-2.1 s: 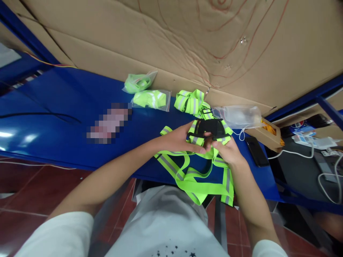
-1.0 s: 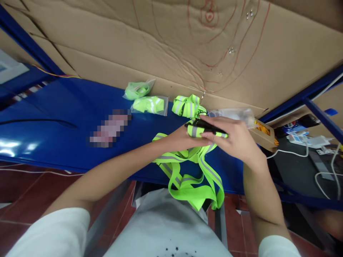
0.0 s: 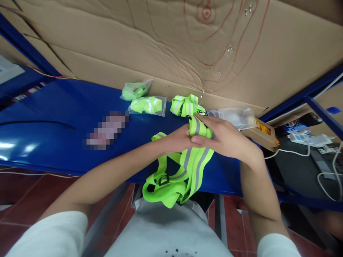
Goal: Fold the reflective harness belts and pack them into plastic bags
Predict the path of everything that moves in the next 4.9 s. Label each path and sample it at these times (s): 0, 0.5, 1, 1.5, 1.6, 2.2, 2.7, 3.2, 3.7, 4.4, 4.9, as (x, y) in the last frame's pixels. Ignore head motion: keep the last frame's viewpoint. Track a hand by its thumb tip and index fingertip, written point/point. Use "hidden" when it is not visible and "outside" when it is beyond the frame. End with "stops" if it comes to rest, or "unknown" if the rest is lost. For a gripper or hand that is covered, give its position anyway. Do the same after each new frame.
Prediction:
neon green reflective harness belt: (190, 161) (183, 157) (183, 151) (188, 142) (188, 139) (186, 140) (189, 139) (207, 119) (205, 122) (208, 125) (210, 121)
left hand: (211, 148)/(209, 136) (204, 148)/(211, 147) (201, 147)/(205, 148) (200, 151)/(208, 151) (200, 154)/(206, 154) (196, 154)/(205, 147) (201, 147)/(204, 144) (195, 130)/(197, 121) (189, 128)/(188, 127) (190, 148)/(200, 139) (192, 138)/(185, 139)
right hand: (194, 136)/(192, 119) (189, 121)/(203, 134) (188, 122)/(185, 120) (187, 122)/(190, 117) (189, 118)/(192, 120) (182, 141)/(178, 122) (185, 121)/(191, 124) (209, 103)/(211, 106) (210, 103)/(209, 107) (217, 98)/(211, 105) (223, 95)/(216, 98)

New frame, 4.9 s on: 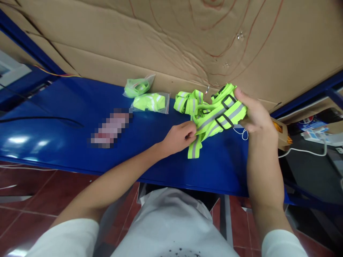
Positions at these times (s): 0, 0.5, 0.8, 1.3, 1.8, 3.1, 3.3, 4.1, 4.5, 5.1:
neon green reflective harness belt: (217, 118) (221, 110) (228, 113) (218, 105) (212, 107) (227, 118) (232, 118) (222, 111) (204, 114) (218, 135)
left hand: (197, 136)/(189, 138) (193, 122)/(192, 119) (204, 146)/(206, 136) (188, 118)/(184, 119) (179, 120)/(180, 114) (203, 152)/(202, 109) (203, 149)/(205, 113) (205, 146)/(193, 138) (189, 123)/(181, 115) (188, 142)/(202, 106)
right hand: (233, 88)/(223, 92) (247, 81)/(240, 91) (256, 74)/(239, 79) (247, 76)/(235, 80) (227, 88)/(229, 96) (235, 101)/(227, 103) (253, 91)/(237, 100) (246, 76)/(225, 88) (219, 90)/(209, 104) (215, 134)/(209, 113)

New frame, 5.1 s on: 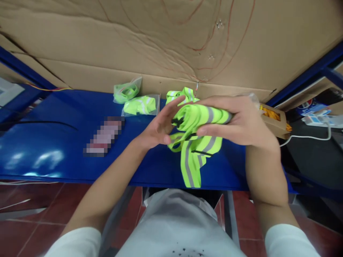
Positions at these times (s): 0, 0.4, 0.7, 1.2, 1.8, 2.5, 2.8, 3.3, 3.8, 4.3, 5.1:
neon green reflective harness belt: (198, 132) (188, 138) (186, 135) (184, 138) (181, 128) (198, 137) (197, 140) (191, 139) (195, 136) (198, 134) (198, 128)
left hand: (169, 143)/(185, 103) (202, 149)/(203, 144) (198, 144)/(199, 144) (194, 147)/(195, 139) (198, 140)/(197, 135) (202, 156)/(198, 155) (203, 156)/(199, 158) (200, 152)/(200, 151) (203, 148)/(203, 132) (201, 143)/(197, 131) (186, 131)/(186, 123)
right hand: (194, 132)/(188, 110) (178, 117)/(182, 112) (184, 104)/(182, 114) (179, 138)/(173, 116) (171, 126)/(172, 108) (206, 120)/(197, 128) (198, 126)/(202, 119) (186, 142)/(188, 126) (200, 124)/(196, 125) (199, 122)/(194, 124) (197, 127)/(206, 118)

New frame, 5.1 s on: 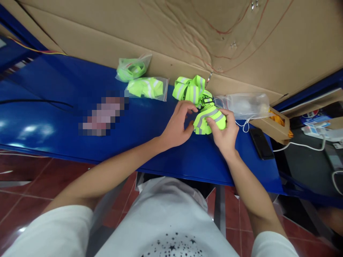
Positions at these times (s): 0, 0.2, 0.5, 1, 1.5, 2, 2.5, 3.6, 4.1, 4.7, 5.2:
neon green reflective harness belt: (208, 121) (205, 124) (202, 128) (202, 127) (201, 125) (202, 128) (200, 131) (196, 122) stops
clear plastic zip bag: (243, 105) (243, 105) (243, 105) (243, 105) (243, 105) (243, 102) (217, 96) (190, 89) (188, 88) (176, 83) (177, 94)
left hand: (196, 123)/(197, 114) (205, 139)/(209, 116) (202, 135)/(209, 110) (201, 116)/(205, 114) (205, 123)/(203, 113) (204, 121)/(206, 120) (207, 124)/(205, 120) (203, 118)/(199, 106) (203, 118)/(198, 103) (199, 112)/(196, 101) (205, 124)/(202, 112)
right hand: (207, 120)/(217, 112) (200, 124)/(209, 115) (200, 123)/(204, 121) (203, 122)/(208, 117) (208, 121)/(207, 115) (236, 108)/(236, 109) (222, 115)/(218, 114) (199, 122)/(197, 114) (194, 127)/(201, 113) stops

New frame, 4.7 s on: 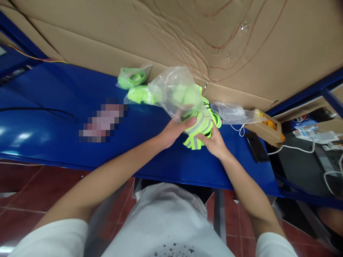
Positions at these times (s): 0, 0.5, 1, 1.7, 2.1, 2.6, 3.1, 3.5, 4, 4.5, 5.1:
neon green reflective harness belt: (197, 128) (197, 127) (193, 125) (195, 124) (194, 120) (193, 124) (190, 137) (190, 140) (189, 138) (188, 137) (191, 140)
clear plastic zip bag: (176, 91) (178, 101) (174, 102) (183, 102) (187, 104) (194, 124) (193, 129) (192, 134) (191, 132) (191, 132) (193, 134)
left hand: (197, 119)/(195, 107) (203, 129)/(200, 117) (197, 122)/(198, 119) (203, 127)/(204, 125) (204, 132)/(203, 126) (215, 155)/(213, 139) (203, 127)/(199, 111) (199, 120)/(199, 121) (196, 115)/(196, 115) (190, 108)/(193, 112) (193, 111)/(197, 117)
right hand: (194, 134)/(198, 119) (195, 134)/(198, 119) (197, 129)/(194, 123) (203, 127)/(200, 119) (194, 134)/(203, 122) (198, 124)/(201, 129) (220, 123)/(211, 128) (206, 125)/(208, 122) (210, 120)/(210, 118) (213, 119)/(214, 123) (210, 122)/(212, 124)

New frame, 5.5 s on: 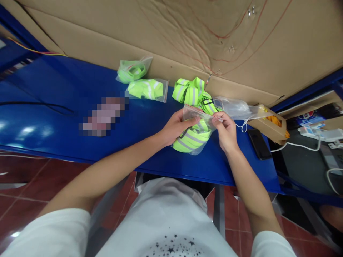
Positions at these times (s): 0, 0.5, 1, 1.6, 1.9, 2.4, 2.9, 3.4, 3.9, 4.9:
neon green reflective harness belt: (192, 137) (192, 138) (193, 142) (194, 143) (193, 144) (194, 145) (194, 154) (192, 159) (191, 160) (193, 146)
clear plastic zip bag: (194, 131) (194, 132) (196, 135) (196, 138) (195, 138) (195, 139) (195, 148) (194, 155) (193, 156) (193, 141)
left hand: (203, 119)/(201, 113) (204, 119)/(203, 114) (208, 126)/(207, 120) (203, 117)/(205, 121) (203, 117)/(203, 123) (204, 120)/(205, 126) (209, 134)/(205, 134) (208, 143)/(200, 143) (206, 144)/(200, 145) (204, 124)/(201, 126)
right hand: (211, 118)/(212, 120) (209, 120)/(210, 122) (209, 124)/(212, 127) (209, 125)/(212, 128) (209, 126)/(210, 127) (208, 128)/(210, 128) (206, 130)/(209, 132) (200, 132)/(202, 134) (197, 130)/(199, 132) (204, 125)/(204, 126)

